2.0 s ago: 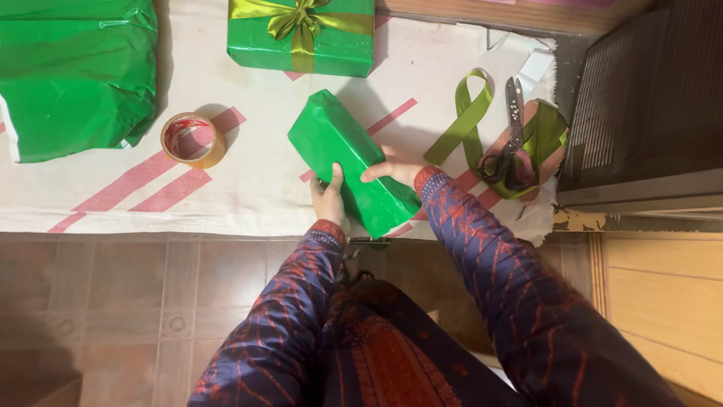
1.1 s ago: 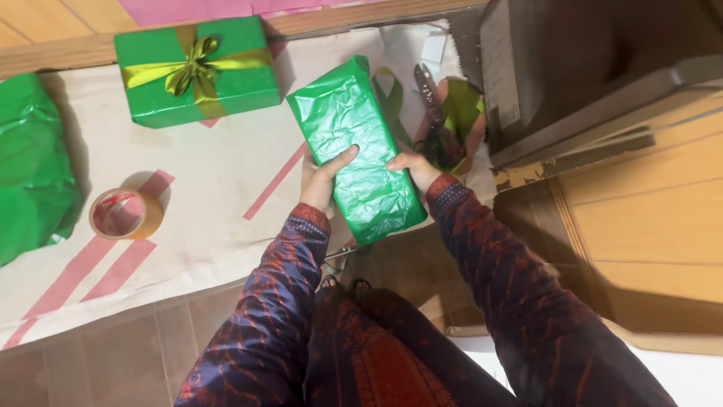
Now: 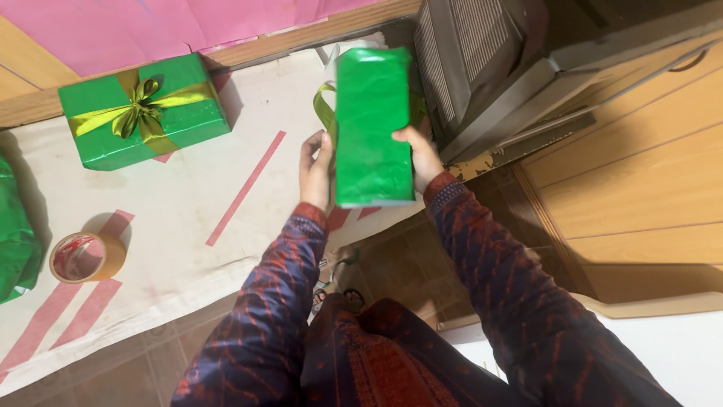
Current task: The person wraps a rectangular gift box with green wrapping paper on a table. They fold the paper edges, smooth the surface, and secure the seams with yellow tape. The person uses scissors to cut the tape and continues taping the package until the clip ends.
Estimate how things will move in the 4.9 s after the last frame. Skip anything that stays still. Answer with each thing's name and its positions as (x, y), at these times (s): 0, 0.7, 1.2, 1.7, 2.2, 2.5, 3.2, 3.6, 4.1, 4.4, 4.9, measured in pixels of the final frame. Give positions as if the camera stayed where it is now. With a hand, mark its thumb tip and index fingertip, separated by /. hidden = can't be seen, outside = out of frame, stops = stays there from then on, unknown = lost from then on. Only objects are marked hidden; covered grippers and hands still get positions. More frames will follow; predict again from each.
long box in green wrapping paper, no ribbon: (374, 127) (355, 119) (334, 119) (339, 120) (351, 120) (354, 124) (335, 135) (300, 141) (239, 190) (215, 203) (219, 203)
left hand: (326, 136)/(328, 133) (319, 178)/(319, 171) (291, 185)/(293, 173) (286, 194)/(293, 175) (343, 167)/(328, 131) (304, 156)/(276, 126) (287, 161)/(255, 145) (267, 173)/(282, 171) (170, 226)/(154, 220) (154, 224)/(139, 209) (203, 224)/(193, 204)
right hand: (398, 131)/(382, 130) (371, 123)/(368, 119) (353, 124)/(345, 120) (356, 126)/(354, 122) (359, 135)/(361, 123) (365, 141)/(370, 126) (348, 149)/(348, 131) (321, 156)/(315, 135) (267, 217)/(233, 181) (239, 214)/(208, 202) (247, 221)/(222, 212)

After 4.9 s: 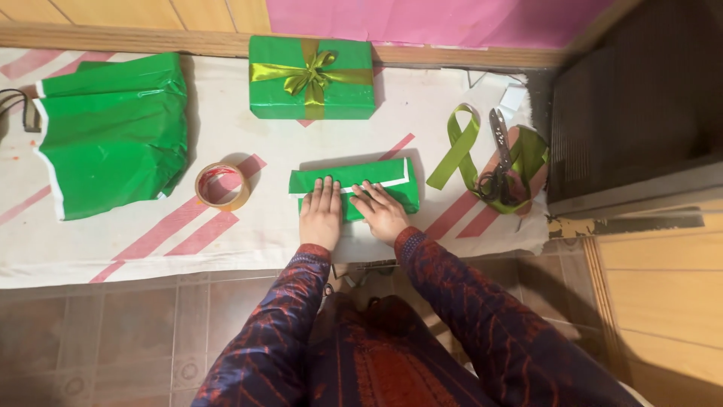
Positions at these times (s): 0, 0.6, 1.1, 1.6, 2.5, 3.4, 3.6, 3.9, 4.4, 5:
left hand: (335, 202)/(334, 182) (319, 197)/(312, 186) (300, 188)/(297, 188) (305, 192)/(301, 186) (290, 184)/(281, 176) (368, 215)/(351, 181) stops
right hand: (369, 213)/(353, 197) (352, 212)/(350, 192) (350, 214)/(349, 194) (347, 213)/(347, 193) (349, 211)/(348, 191) (394, 169)/(403, 162) (397, 164)/(400, 163) (395, 161)/(402, 162) (397, 155)/(402, 159) (400, 155)/(401, 155)

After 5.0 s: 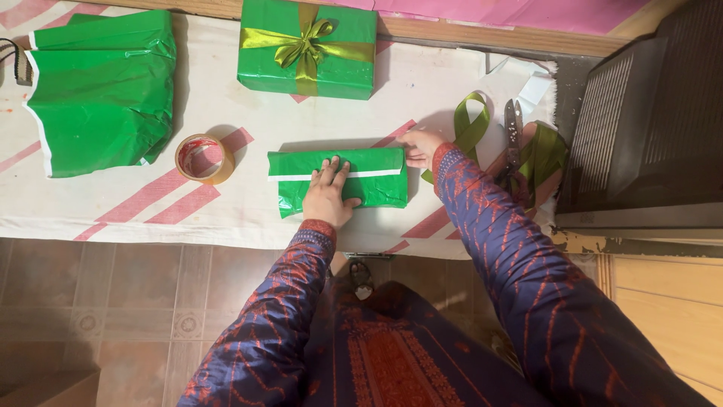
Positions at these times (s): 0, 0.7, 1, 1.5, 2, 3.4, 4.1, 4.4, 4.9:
left hand: (357, 202)/(346, 163) (357, 200)/(346, 162) (357, 201)/(346, 163) (357, 202)/(347, 165) (350, 194)/(341, 169) (336, 196)/(342, 175) (337, 195)/(342, 177) (297, 179)/(302, 173) (237, 171)/(226, 159)
right hand: (402, 140)/(405, 141) (395, 142)/(400, 137) (398, 141)/(403, 136) (400, 144)/(399, 141) (347, 173)/(336, 159) (340, 181)/(327, 160) (343, 181)/(329, 160) (334, 178)/(331, 163) (328, 175)/(332, 166)

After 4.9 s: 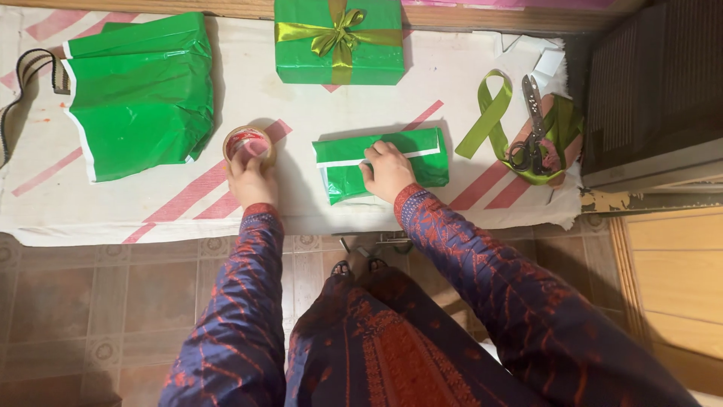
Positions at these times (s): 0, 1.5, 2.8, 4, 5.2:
roll of yellow tape: (249, 149) (391, 145) (404, 146) (406, 148) (400, 143)
left hand: (271, 169)/(260, 158) (370, 180)/(383, 161) (395, 180)/(381, 127) (401, 182)/(381, 127) (406, 170)/(371, 124)
right hand: (364, 167)/(368, 158) (400, 138)/(388, 131) (393, 180)/(392, 167) (411, 147)/(410, 132) (399, 154)/(394, 144)

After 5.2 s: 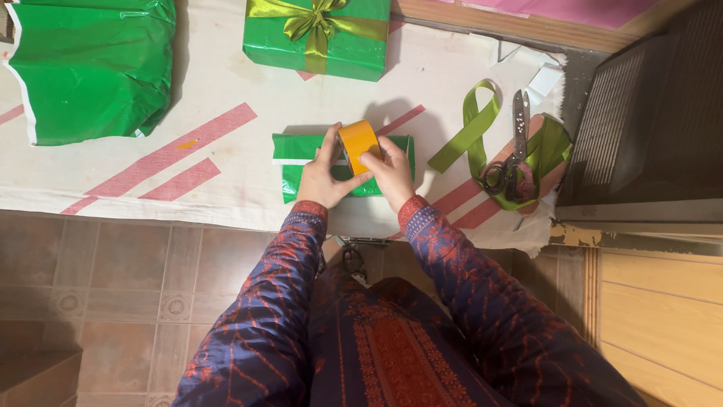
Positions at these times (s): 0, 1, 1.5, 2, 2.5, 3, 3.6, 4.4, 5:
right hand: (365, 157)/(363, 145) (372, 153)/(375, 131) (372, 158)/(368, 151) (375, 161)/(368, 155) (374, 159)/(368, 150) (375, 161)/(371, 150) (370, 153)/(367, 148) (374, 155)/(376, 150) (374, 140)/(373, 140)

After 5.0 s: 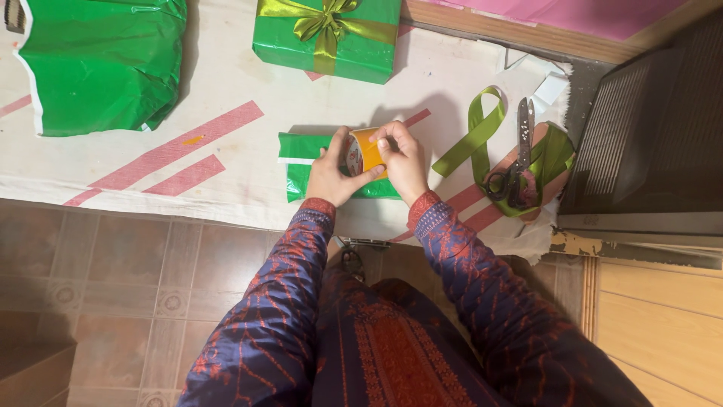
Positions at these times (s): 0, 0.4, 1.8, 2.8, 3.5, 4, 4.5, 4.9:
roll of yellow tape: (366, 154) (366, 155) (363, 154) (365, 147) (366, 143) (373, 141) stops
black-handled scissors: (522, 161) (522, 161) (522, 161) (525, 151) (523, 150) (512, 136) (481, 143) (468, 142)
left hand: (380, 171)/(345, 126) (379, 171)/(344, 128) (371, 164)/(358, 149) (367, 162)/(366, 133) (370, 158)/(369, 132) (377, 146)/(374, 117) (378, 143)/(377, 108) (378, 145)/(378, 108)
right hand: (379, 139)/(378, 138) (378, 133)/(377, 131) (371, 132)/(387, 114) (496, 167)/(524, 158) (500, 167)/(524, 160) (498, 155)/(515, 128) (494, 180)/(488, 137) (481, 179)/(474, 136)

